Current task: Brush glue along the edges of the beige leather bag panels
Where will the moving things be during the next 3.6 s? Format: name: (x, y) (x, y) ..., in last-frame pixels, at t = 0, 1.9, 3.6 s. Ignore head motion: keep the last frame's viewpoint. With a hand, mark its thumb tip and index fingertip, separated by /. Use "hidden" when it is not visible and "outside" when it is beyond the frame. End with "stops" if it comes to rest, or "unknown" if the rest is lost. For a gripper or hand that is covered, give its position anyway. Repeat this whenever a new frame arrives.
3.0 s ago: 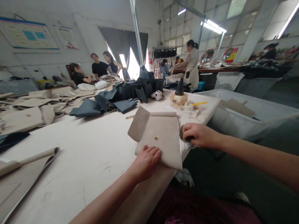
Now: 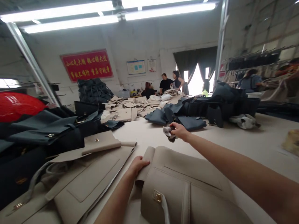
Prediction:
beige leather bag panel with gold clasp: (185, 189) (173, 201) (182, 186)
stained crumpled rag: (169, 132) (143, 154) (256, 140)
left hand: (150, 161)/(147, 161) (148, 171)/(149, 165) (159, 181)/(144, 158)
right hand: (171, 132)/(168, 128) (148, 151)/(146, 146) (259, 142)/(254, 137)

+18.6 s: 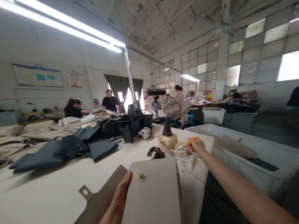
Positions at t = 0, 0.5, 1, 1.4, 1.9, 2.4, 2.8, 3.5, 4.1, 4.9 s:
beige leather bag panel with gold clasp: (149, 193) (148, 196) (149, 198) (148, 204) (147, 211) (147, 219) (147, 220) (145, 210) stops
yellow-handled glue brush: (189, 142) (195, 144) (195, 149) (198, 149) (209, 184) (197, 187) (199, 188) (200, 205) (203, 188) (202, 189)
left hand: (134, 172)/(136, 168) (135, 173)/(136, 168) (134, 172)/(137, 167) (135, 173)/(137, 168) (136, 173)/(139, 169) (136, 174)/(140, 169) (136, 173)/(140, 168) (136, 174)/(143, 176) stops
right hand: (187, 139)/(188, 142) (195, 140)/(195, 142) (195, 149)/(192, 149) (200, 146)/(197, 147) (213, 181)/(208, 181) (198, 181)/(196, 186) (199, 181)/(197, 185) (206, 222)/(196, 212) (203, 189)/(195, 184) (202, 191)/(195, 187)

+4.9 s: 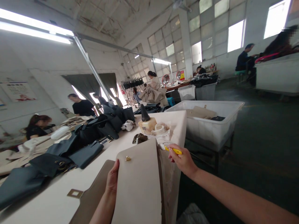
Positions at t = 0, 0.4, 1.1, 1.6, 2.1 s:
beige leather bag panel with gold clasp: (136, 184) (137, 185) (138, 186) (138, 192) (139, 195)
yellow-handled glue brush: (170, 149) (169, 146) (169, 147) (172, 158) (174, 169)
right hand: (170, 150)/(166, 150) (168, 145)/(168, 148) (167, 143)/(167, 148) (170, 153)/(168, 157) (171, 159)/(171, 165)

